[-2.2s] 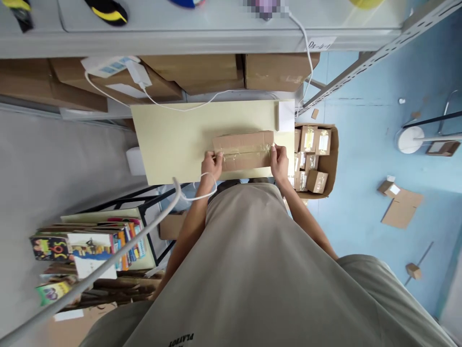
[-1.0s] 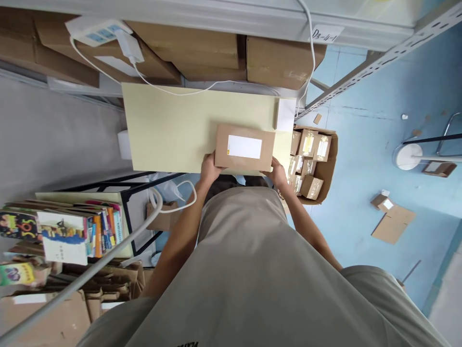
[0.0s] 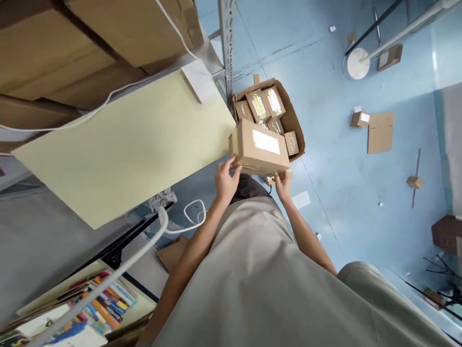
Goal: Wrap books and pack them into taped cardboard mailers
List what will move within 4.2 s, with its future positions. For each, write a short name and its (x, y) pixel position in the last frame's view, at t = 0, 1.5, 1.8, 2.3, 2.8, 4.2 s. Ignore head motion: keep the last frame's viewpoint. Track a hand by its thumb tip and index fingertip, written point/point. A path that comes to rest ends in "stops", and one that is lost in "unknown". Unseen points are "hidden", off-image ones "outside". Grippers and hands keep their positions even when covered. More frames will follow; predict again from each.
taped cardboard mailer with white label: (261, 148) (267, 134) stops
left hand: (240, 166)/(235, 155) (260, 148)/(263, 142) (251, 144)/(251, 134) (161, 195)/(147, 186) (50, 302)/(59, 286) outside

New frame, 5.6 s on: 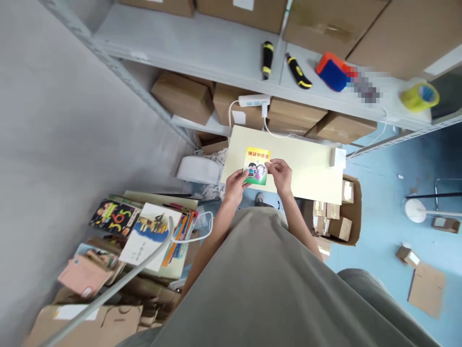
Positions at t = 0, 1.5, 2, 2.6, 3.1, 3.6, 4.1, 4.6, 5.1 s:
small yellow and green children's book: (256, 166) (297, 142) (305, 143) (302, 141) (299, 150) (297, 146) (292, 152) (299, 149) (287, 148)
left hand: (250, 169)/(248, 171) (297, 150)/(291, 150) (289, 144)/(282, 145) (301, 156)/(296, 153) (292, 153)/(286, 154) (303, 159)/(300, 157) (292, 152)/(286, 157) (299, 156)/(293, 152) (287, 149)/(281, 152)
right hand: (265, 161)/(270, 163) (304, 143)/(298, 143) (315, 142)/(307, 152) (302, 146)/(296, 148) (304, 148)/(302, 159) (303, 149)/(293, 154) (306, 149)/(294, 150) (304, 147)/(302, 161) (304, 148)/(296, 148)

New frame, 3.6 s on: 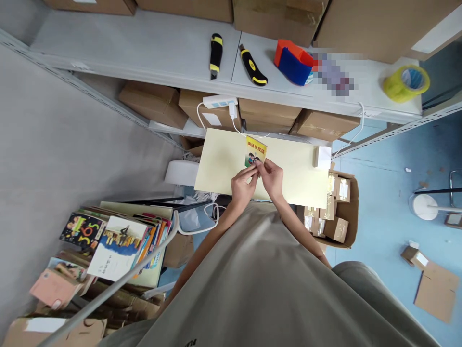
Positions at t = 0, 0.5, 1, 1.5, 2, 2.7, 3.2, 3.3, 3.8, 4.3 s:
small yellow and green children's book: (255, 154) (252, 160) (257, 157) (248, 155) (256, 158) (254, 158) (253, 161) (252, 157) (253, 157) (234, 158)
left hand: (260, 170)/(259, 166) (248, 162)/(247, 166) (256, 167)/(253, 161) (243, 159)/(243, 160) (245, 157)/(245, 155) (249, 161)/(246, 158) (240, 160)/(239, 160) (241, 161)/(237, 158) (246, 154)/(243, 159) (226, 161)/(224, 159)
right hand: (256, 160)/(253, 163) (262, 159)/(258, 158) (258, 158)/(263, 171) (259, 158)/(259, 155) (262, 157)/(263, 166) (261, 157)/(259, 156) (262, 160)/(261, 160) (262, 157)/(262, 150) (265, 147)/(261, 162) (238, 157)/(242, 159)

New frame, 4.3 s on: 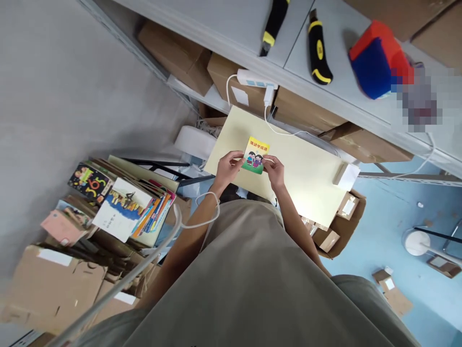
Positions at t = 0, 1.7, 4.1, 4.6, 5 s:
small yellow and green children's book: (255, 156) hidden (239, 132) stops
white foam wrapping sheet: hidden (221, 154) (176, 145) (241, 156) (310, 175)
left hand: (246, 158)/(243, 153) (224, 162)/(222, 162) (168, 148)/(175, 150) (236, 166)/(234, 160) (313, 195)/(314, 197)

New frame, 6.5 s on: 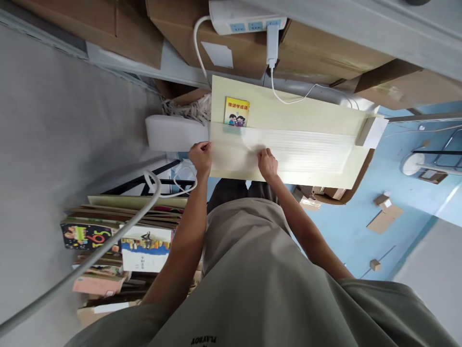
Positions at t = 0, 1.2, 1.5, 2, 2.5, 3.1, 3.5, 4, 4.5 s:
small yellow and green children's book: (235, 116) (285, 140) (297, 146) (341, 164) (337, 167) (337, 167) (335, 166) (333, 166) (341, 161)
white foam wrapping sheet: (278, 152) (290, 160) (297, 160) (301, 161) (298, 157) (294, 158) (293, 158) (289, 159) (298, 160)
right hand: (259, 155)/(257, 156) (298, 161)/(316, 162) (308, 164)/(314, 161) (339, 165)/(338, 169) (344, 169)/(342, 169) (344, 170)/(343, 169) (340, 170)/(334, 169) (339, 165)/(337, 168) (340, 168)/(336, 169)

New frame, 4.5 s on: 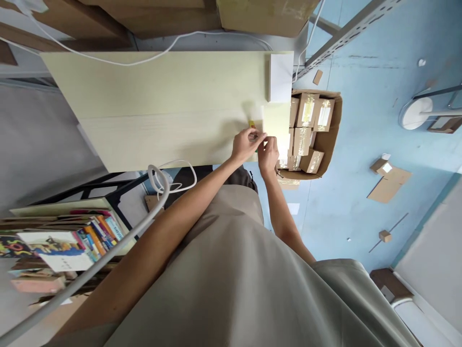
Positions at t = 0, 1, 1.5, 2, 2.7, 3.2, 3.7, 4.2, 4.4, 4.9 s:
small yellow and green children's book: (254, 130) (241, 134) (231, 131) (217, 135) (203, 147) (203, 147) (214, 139) (217, 133) stops
white foam wrapping sheet: (184, 139) (176, 139) (165, 140) (160, 141) (115, 165) (115, 165) (160, 143) (156, 137) stops
curved black and yellow utility knife: hidden hidden hidden hidden hidden hidden (224, 150) (204, 129) (205, 126) (206, 135)
left hand: (260, 134)/(260, 134) (228, 134)/(230, 128) (230, 138)/(231, 135) (211, 142)/(214, 140) (132, 93)/(143, 85) (89, 100)/(97, 99) (207, 147)/(212, 140) (195, 115)/(199, 118) (197, 113)/(200, 117) (200, 113)/(201, 117)
right hand: (262, 139)/(260, 141) (249, 140)/(250, 135) (235, 140)/(237, 138) (212, 148)/(211, 140) (26, 15)/outside unknown

